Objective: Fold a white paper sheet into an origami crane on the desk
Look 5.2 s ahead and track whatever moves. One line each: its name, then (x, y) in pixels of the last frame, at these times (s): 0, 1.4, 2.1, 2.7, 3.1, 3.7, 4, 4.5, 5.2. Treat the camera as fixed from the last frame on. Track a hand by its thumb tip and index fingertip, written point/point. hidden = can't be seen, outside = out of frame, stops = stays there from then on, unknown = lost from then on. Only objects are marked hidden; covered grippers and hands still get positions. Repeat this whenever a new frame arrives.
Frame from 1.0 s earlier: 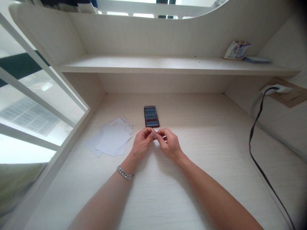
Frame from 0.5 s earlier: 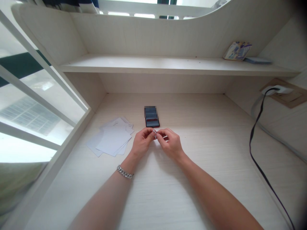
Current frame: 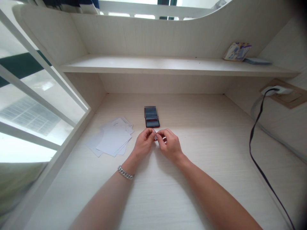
left hand: (157, 133)/(156, 135) (158, 136)/(155, 130) (158, 136)/(155, 130) (156, 134)/(153, 129) (157, 135)/(156, 134) (158, 133)/(159, 136) (157, 133)/(158, 134) (157, 134)/(157, 134) (155, 134)/(156, 131)
right hand: (159, 136)/(157, 137) (160, 133)/(158, 136) (161, 132)/(159, 134) (164, 129)/(159, 130) (163, 130)/(159, 131) (159, 133)/(157, 132) stops

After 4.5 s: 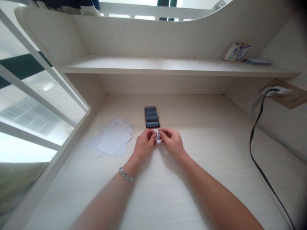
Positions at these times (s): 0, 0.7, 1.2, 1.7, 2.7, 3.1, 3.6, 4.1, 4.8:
left hand: (157, 135)/(157, 135) (155, 134)/(156, 131) (157, 135)/(158, 134) (155, 132)/(157, 135) (156, 136)/(156, 134) (154, 135)/(154, 134) (154, 138)/(154, 144) (157, 135)/(157, 142) (156, 132)/(158, 138)
right hand: (161, 133)/(158, 132) (161, 133)/(159, 131) (161, 133)/(158, 132) (160, 133)/(158, 132) (159, 134)/(159, 133) (159, 137)/(160, 142) (159, 137)/(160, 141) (158, 137)/(160, 142) (163, 134)/(163, 138)

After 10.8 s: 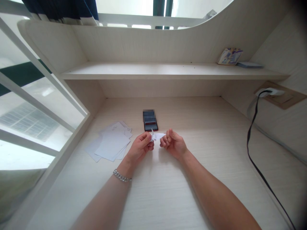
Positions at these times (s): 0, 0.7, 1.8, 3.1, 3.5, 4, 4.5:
left hand: (152, 136)/(150, 141) (151, 134)/(153, 140) (147, 132)/(149, 135) (153, 136)/(149, 133) (155, 136)/(151, 134) (152, 134)/(150, 133) (152, 135)/(151, 133)
right hand: (171, 128)/(170, 141) (161, 134)/(162, 139) (162, 133)/(162, 137) (157, 137)/(156, 138) (159, 137)/(158, 141) (161, 133)/(161, 135) (165, 129)/(165, 134)

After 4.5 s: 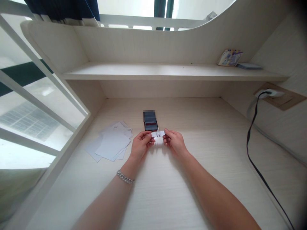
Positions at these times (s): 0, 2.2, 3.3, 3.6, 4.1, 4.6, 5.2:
white origami crane: (158, 135) (202, 113) stops
left hand: (152, 135)/(151, 133) (162, 143)/(161, 142) (162, 143)/(160, 142) (162, 143)/(160, 142) (162, 143)/(160, 142) (159, 143)/(159, 142) (108, 142)/(105, 138)
right hand: (165, 130)/(165, 135) (205, 113)/(204, 114) (206, 114)/(205, 114) (205, 114)/(205, 115) (206, 116)/(206, 115) (168, 139)/(165, 140) (159, 144)/(157, 146)

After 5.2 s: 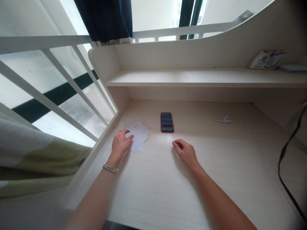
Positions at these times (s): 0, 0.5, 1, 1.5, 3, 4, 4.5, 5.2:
left hand: (133, 135)/(130, 132) (132, 137)/(127, 135) (131, 137)/(127, 135) (130, 135)/(127, 136) (134, 135)/(130, 130) (131, 133)/(129, 128) (130, 139)/(135, 137) (134, 149)/(136, 146)

